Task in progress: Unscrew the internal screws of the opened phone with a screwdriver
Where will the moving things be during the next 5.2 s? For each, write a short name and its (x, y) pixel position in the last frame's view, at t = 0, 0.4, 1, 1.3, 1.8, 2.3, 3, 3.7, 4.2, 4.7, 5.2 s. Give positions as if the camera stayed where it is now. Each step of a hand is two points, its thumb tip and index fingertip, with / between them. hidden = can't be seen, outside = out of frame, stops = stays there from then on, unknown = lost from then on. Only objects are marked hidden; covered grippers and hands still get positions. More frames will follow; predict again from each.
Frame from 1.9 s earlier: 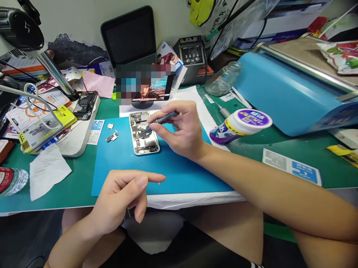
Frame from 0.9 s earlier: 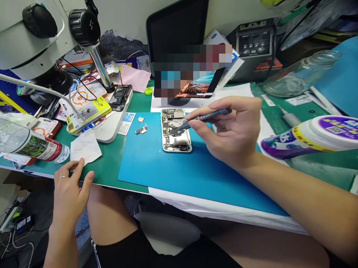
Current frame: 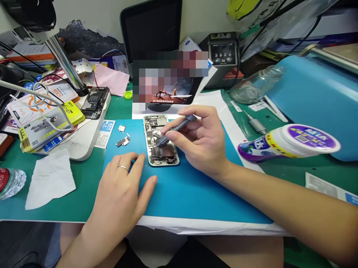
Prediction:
dark grey precision screwdriver: (176, 130) (188, 131) (187, 130) (188, 129) (187, 130) (188, 130) (188, 129) (187, 129) (186, 131) (184, 128) (181, 128)
left hand: (152, 177)/(146, 157) (161, 179)/(165, 160) (161, 177)/(163, 154) (161, 178)/(162, 154) (160, 178)/(162, 155) (162, 178)/(163, 154) (163, 179)/(162, 153) (150, 205)/(158, 176) unknown
right hand: (165, 136)/(179, 118) (176, 134)/(196, 115) (179, 132)/(200, 112) (179, 133)/(198, 113) (177, 134)/(196, 113) (176, 135)/(196, 113) (178, 133)/(194, 114) (176, 133)/(196, 113) (175, 136)/(193, 119) (174, 135)/(190, 111) (176, 134)/(188, 104)

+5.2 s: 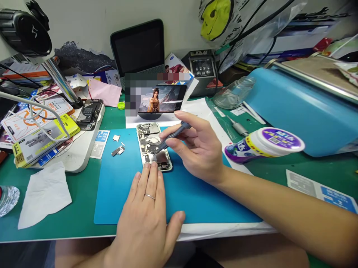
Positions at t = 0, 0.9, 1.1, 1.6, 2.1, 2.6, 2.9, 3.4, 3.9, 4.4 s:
dark grey precision screwdriver: (170, 138) (159, 146) (158, 146) (157, 147) (155, 150) (154, 151) (154, 154) (153, 156) (153, 160) (153, 154)
left hand: (183, 211)/(165, 172) (193, 215)/(165, 173) stops
right hand: (167, 142)/(174, 117) (154, 153)/(158, 132) (155, 153)/(156, 132) (154, 155)/(154, 133) (154, 157)/(152, 135) (153, 160)/(153, 136) (154, 163)/(153, 138) (153, 165)/(152, 140) (154, 168)/(150, 150) (156, 161)/(152, 136)

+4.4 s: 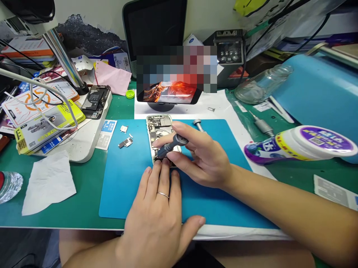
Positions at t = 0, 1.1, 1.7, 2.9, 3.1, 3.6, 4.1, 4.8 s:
dark grey precision screwdriver: (169, 147) (167, 144) (167, 145) (167, 145) (167, 145) (168, 145) (176, 144) (176, 146)
right hand: (170, 156)/(173, 126) (166, 153)/(170, 126) (168, 155)/(174, 127) (170, 155)/(174, 129) (169, 155)/(173, 128) (169, 154)/(170, 130) (176, 157)/(168, 134) (180, 154)/(167, 123)

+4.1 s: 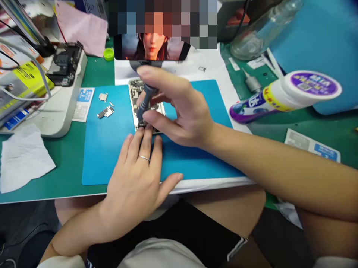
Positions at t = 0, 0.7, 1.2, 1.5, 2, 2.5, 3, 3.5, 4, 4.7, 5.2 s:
dark grey precision screwdriver: (147, 98) (148, 103) (138, 101) (136, 101) (135, 98) (135, 103) (136, 105) (156, 92) (140, 118) (162, 95) (157, 101)
left hand: (181, 173)/(158, 138) (184, 175)/(161, 136) (179, 173)/(157, 137) (179, 173)/(158, 137) (179, 173)/(157, 137) (179, 173)/(157, 136) (179, 173)/(157, 137) (179, 180)/(172, 147) (181, 182)/(172, 152) (133, 142)/(129, 128) (134, 138)/(134, 129)
right hand: (149, 117)/(134, 83) (152, 110)/(137, 74) (141, 113)/(125, 81) (142, 111)/(123, 76) (142, 113)/(124, 79) (144, 112)/(127, 77) (141, 116)/(129, 85) (149, 114)/(163, 52) (137, 132)/(128, 102) (151, 119)/(171, 54) (149, 121)/(164, 64)

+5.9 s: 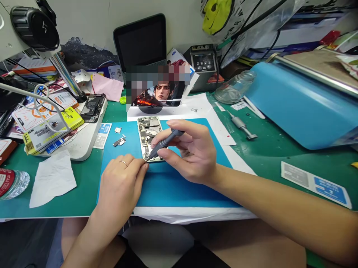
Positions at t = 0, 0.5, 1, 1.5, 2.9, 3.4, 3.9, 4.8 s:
dark grey precision screwdriver: (164, 143) (164, 143) (164, 144) (164, 146) (171, 131) (163, 134) (161, 135) (158, 139)
left hand: (145, 165)/(144, 167) (143, 165)/(143, 168) (144, 166)/(145, 166) (145, 166)/(146, 166) (152, 170)/(147, 157) (155, 173)/(150, 157) stops
right hand: (159, 154)/(169, 126) (160, 154)/(170, 129) (160, 155)/(169, 128) (160, 157)/(172, 130) (165, 141)/(174, 115) (159, 143)/(157, 122) (158, 143)/(156, 123) (159, 146)/(152, 127)

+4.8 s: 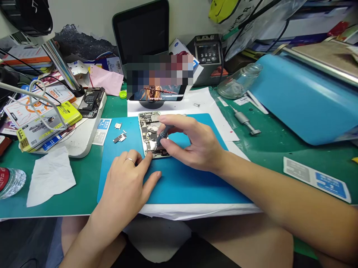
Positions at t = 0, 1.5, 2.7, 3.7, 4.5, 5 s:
dark grey precision screwdriver: (162, 134) (161, 135) (161, 134) (161, 135) (162, 136) (208, 97)
right hand: (162, 141)/(156, 121) (161, 142)/(152, 126) (160, 142)/(152, 127) (164, 143)/(152, 125) (161, 144)/(153, 125) (194, 93)/(200, 70)

